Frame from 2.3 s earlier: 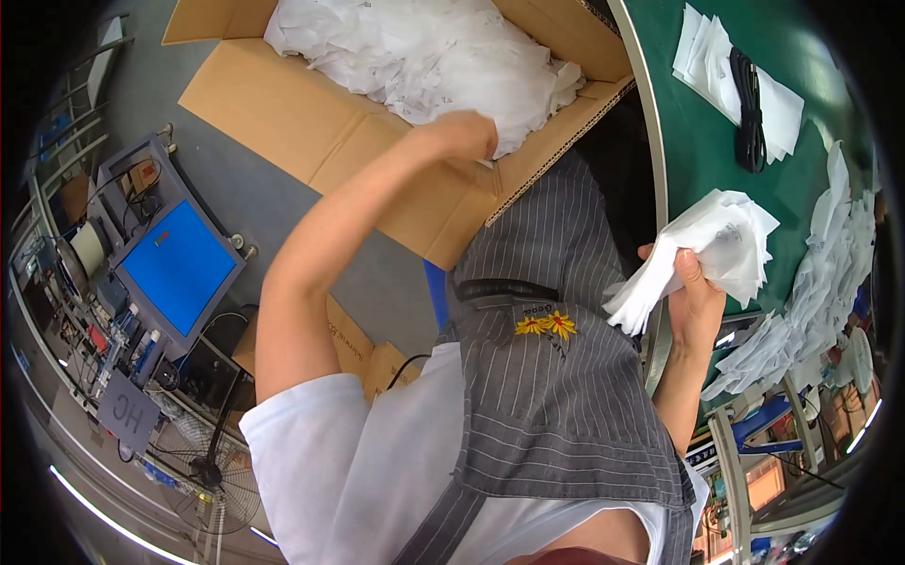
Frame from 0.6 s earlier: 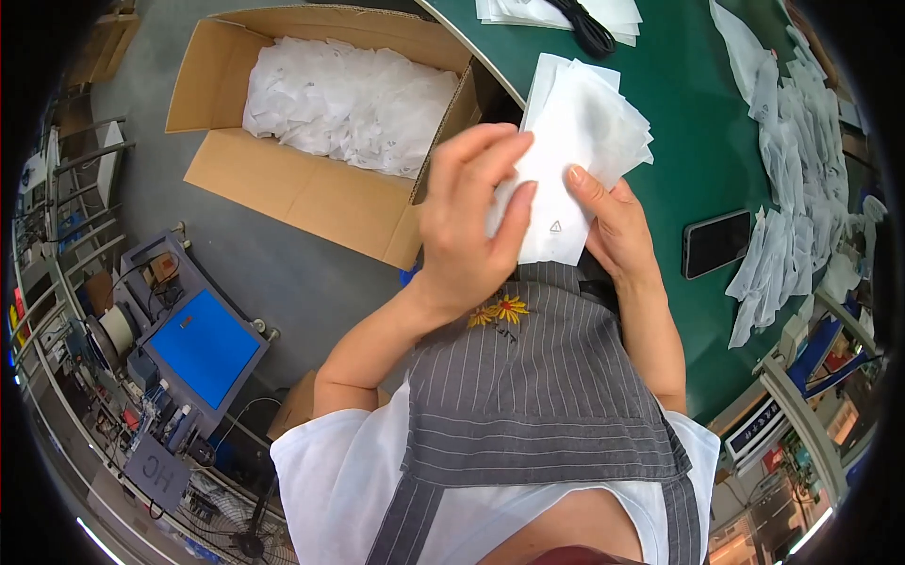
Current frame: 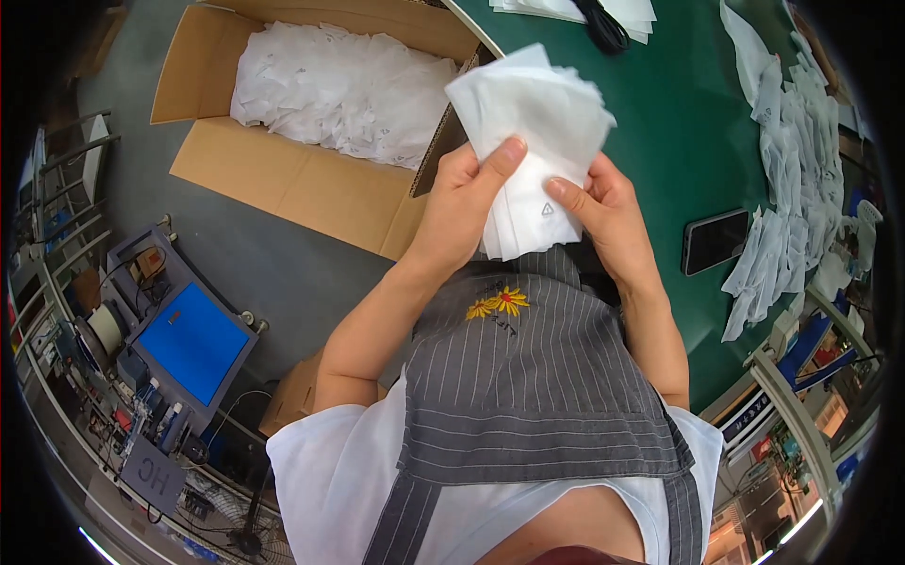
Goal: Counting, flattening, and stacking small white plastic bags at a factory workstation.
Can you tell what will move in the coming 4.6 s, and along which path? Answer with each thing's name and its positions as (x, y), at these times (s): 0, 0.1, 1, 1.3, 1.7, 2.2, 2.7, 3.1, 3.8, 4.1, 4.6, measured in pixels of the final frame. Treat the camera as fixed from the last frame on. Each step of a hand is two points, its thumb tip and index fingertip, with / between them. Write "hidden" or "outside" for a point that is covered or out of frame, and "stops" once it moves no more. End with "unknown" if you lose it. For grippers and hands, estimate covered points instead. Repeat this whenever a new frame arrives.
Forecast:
stack of small white bags: (532, 153) (533, 152) (554, 198) (590, 167) (603, 183) (580, 165) (601, 139) (560, 142) (595, 202) (586, 181) (595, 180)
small white bag: hidden hidden hidden hidden hidden (362, 144) (352, 126) (551, 194) (591, 213) (588, 198) (588, 191)
left hand: (515, 139)/(540, 145) (510, 133)/(539, 137) (543, 153)/(569, 172) (581, 185)/(589, 168) (578, 172)/(595, 160) (369, 148)/(370, 147) (343, 122)/(353, 97) (537, 152)/(572, 120) (596, 164)/(609, 143) (561, 165)/(556, 136) (574, 120)/(557, 80)
right hand: (556, 174)/(544, 158) (566, 176)/(558, 176) (598, 188)/(565, 176) (627, 200)/(615, 143) (591, 211)/(582, 161) (554, 178)/(562, 157) (577, 154)/(582, 140) (537, 159)/(512, 151) (588, 197)/(561, 186) (601, 185)/(574, 171) (599, 179)/(571, 162)

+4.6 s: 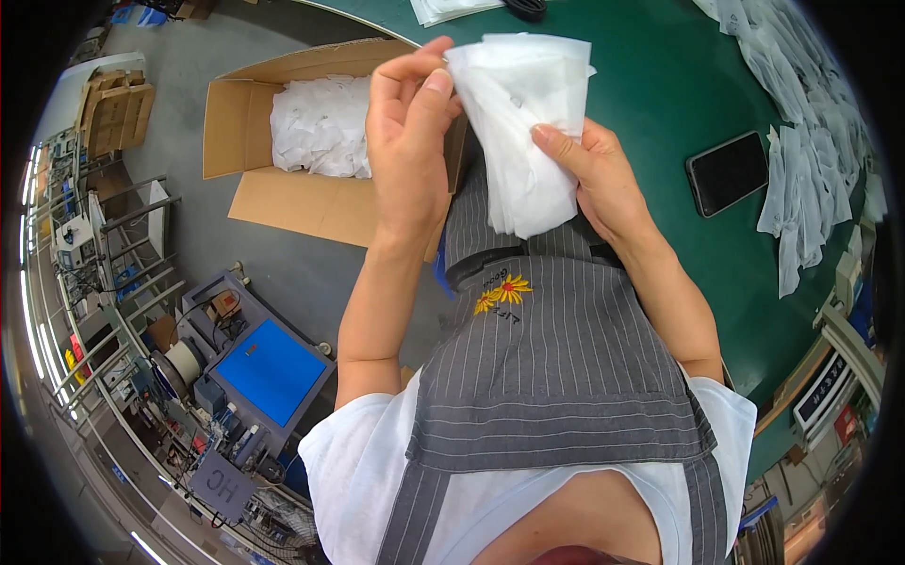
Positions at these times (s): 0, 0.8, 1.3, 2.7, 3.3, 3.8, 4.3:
stack of small white bags: (526, 130) (618, 87) (575, 105) (543, 174) (555, 172) (588, 77) (615, 96)
small white bag: hidden hidden (408, 147) (511, 99) (486, 104) (520, 130) (526, 172)
left hand: (458, 84)/(444, 61) (445, 169)/(455, 164) (414, 152)/(417, 150) (486, 108)/(476, 88) (430, 91)/(425, 92) (500, 89)/(474, 86) (537, 101)/(543, 103)
right hand: (537, 130)/(519, 126) (627, 92)/(614, 78) (580, 114)/(580, 106) (574, 188)/(552, 169) (580, 191)/(563, 172) (605, 98)/(574, 76) (637, 98)/(613, 81)

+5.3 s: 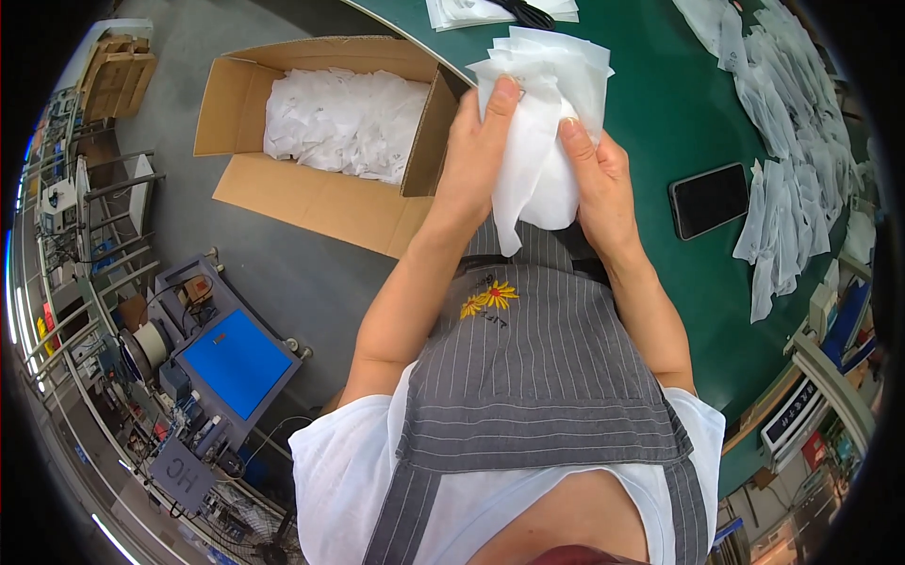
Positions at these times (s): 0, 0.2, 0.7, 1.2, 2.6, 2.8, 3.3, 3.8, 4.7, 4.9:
stack of small white bags: (549, 120) (532, 132) (501, 101) (514, 116) (511, 71) (537, 79) (578, 122) (513, 112) (661, 166) (672, 168)
small white bag: (526, 167) (524, 169) (513, 130) (522, 135) hidden hidden hidden hidden hidden hidden
small white bag: hidden hidden hidden hidden hidden hidden (461, 96) (356, 81) (517, 116) (554, 141)
left hand: (515, 85)/(504, 78) (510, 84)/(530, 89) (450, 74)/(471, 56) (460, 81)/(487, 66) (473, 65)/(488, 50) (471, 72)/(474, 66) (455, 111)/(458, 102) (306, 100)/(286, 91) (442, 107)/(414, 65) (529, 120)/(514, 104)
right hand: (568, 121)/(536, 119) (553, 128)/(525, 131) (528, 176)/(537, 149) (576, 181)/(593, 166) (502, 99)/(552, 31) (540, 124)/(554, 104) (561, 119)/(574, 123) (497, 107)/(481, 91) (679, 156)/(625, 116) (683, 160)/(636, 118)

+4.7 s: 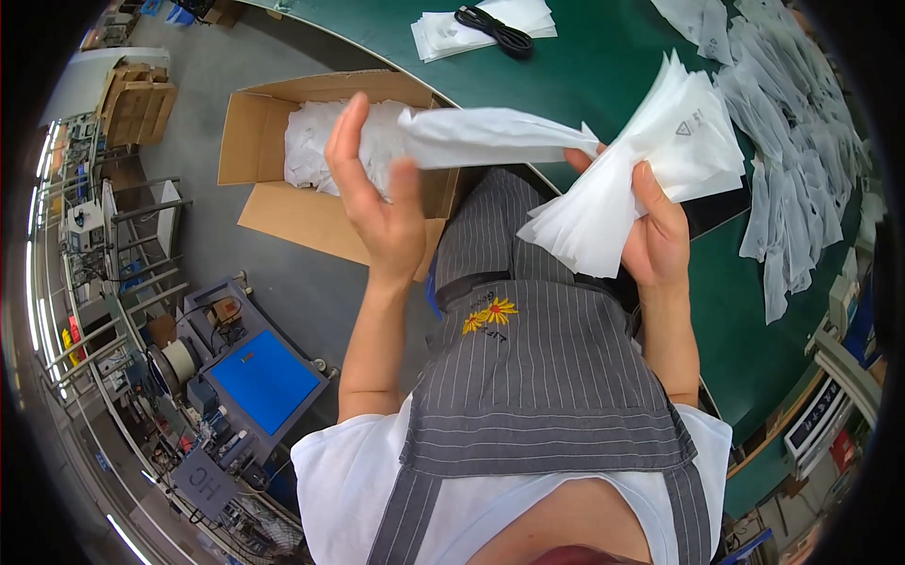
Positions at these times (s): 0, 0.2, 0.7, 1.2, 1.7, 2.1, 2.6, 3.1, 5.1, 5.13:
stack of small white bags: (639, 169) (650, 169) (627, 166) (592, 179) (593, 203) (651, 143) (563, 169) (552, 171) (467, 32) (462, 32)
coiled black cable: (493, 31) (493, 31) (493, 31) (493, 31) (493, 31) (493, 31) (493, 31) (493, 31) (633, 72) (629, 59)
small white bag: (495, 137) (527, 158) (521, 167) (520, 173) (519, 179) (532, 277) (561, 197) (555, 177) hidden hidden
left hand: (416, 138)/(391, 103) (501, 141)/(485, 127) (531, 163)/(525, 141) (510, 119)/(503, 112) (520, 113)/(526, 118) (547, 226)/(559, 209) (558, 135)/(541, 100) (484, 98)/(465, 53) (450, 34)/(433, 21) (449, 35)/(432, 25)
right hand: (654, 157)/(601, 125) (658, 160)/(611, 125) (624, 170)/(586, 132) (582, 200)/(580, 160) (585, 219)/(584, 177) (637, 151)/(622, 143) (564, 186)/(550, 188) (574, 170)/(561, 149) (638, 102)/(649, 102) (636, 91)/(646, 92)

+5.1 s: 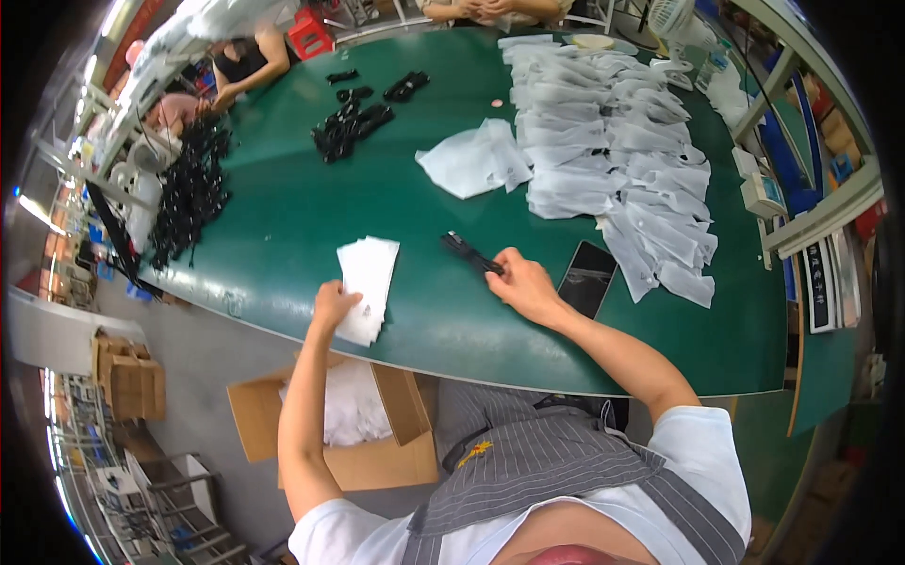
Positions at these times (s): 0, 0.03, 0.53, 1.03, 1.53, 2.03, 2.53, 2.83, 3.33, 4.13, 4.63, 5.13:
stack of small white bags: (366, 288) (363, 291) (393, 176) (461, 61) (460, 61) hidden hidden hidden hidden hidden hidden hidden
left hand: (357, 297)/(341, 292) (356, 299)/(341, 295) (381, 182)/(372, 161) (461, 64)/(453, 57) (452, 62)/(452, 64) (224, 274)/(224, 272) (380, 397)/(343, 380) (414, 381)/(380, 363) (435, 399)/(418, 378) (485, 371)/(504, 331) (486, 353)/(505, 321) (303, 77)/(315, 45)
right hand: (489, 276)/(498, 265) (483, 270)/(492, 260) (540, 214)/(536, 197) (540, 233)/(537, 215) (539, 238)/(532, 221) (551, 206)/(540, 200) (494, 290)/(483, 289) (535, 319)/(524, 317) (578, 337)/(567, 331) (692, 356)/(698, 339) (695, 349)/(700, 332) (689, 354)/(696, 333)

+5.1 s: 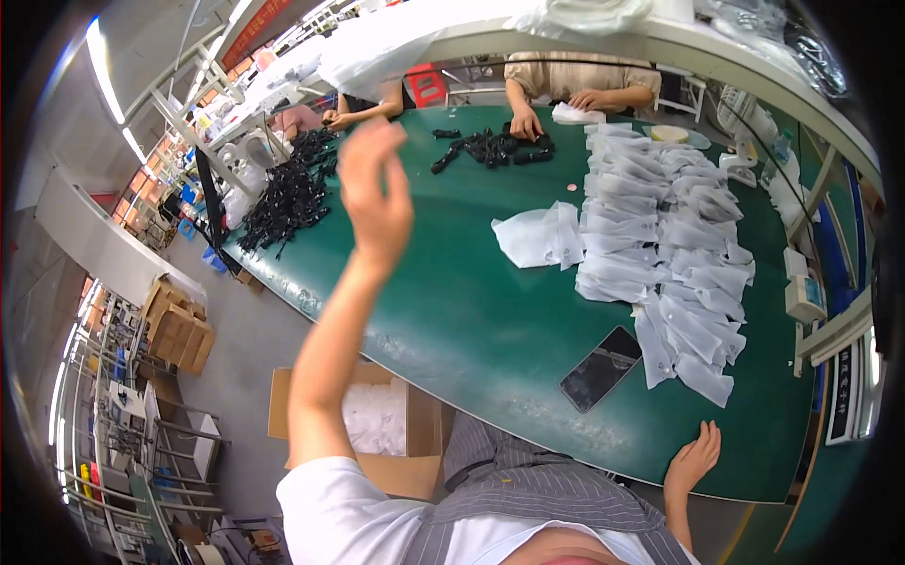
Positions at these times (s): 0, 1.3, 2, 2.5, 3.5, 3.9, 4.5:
large clear plastic bag: hidden hidden (470, 305) (462, 323) (505, 306) (507, 327) (538, 364)
right hand: (696, 444)/(708, 424) (615, 246)/(601, 236) (554, 246)/(549, 260) (515, 317)/(516, 305) (535, 351)/(528, 343) (524, 357)/(510, 350) (594, 372)/(599, 342)

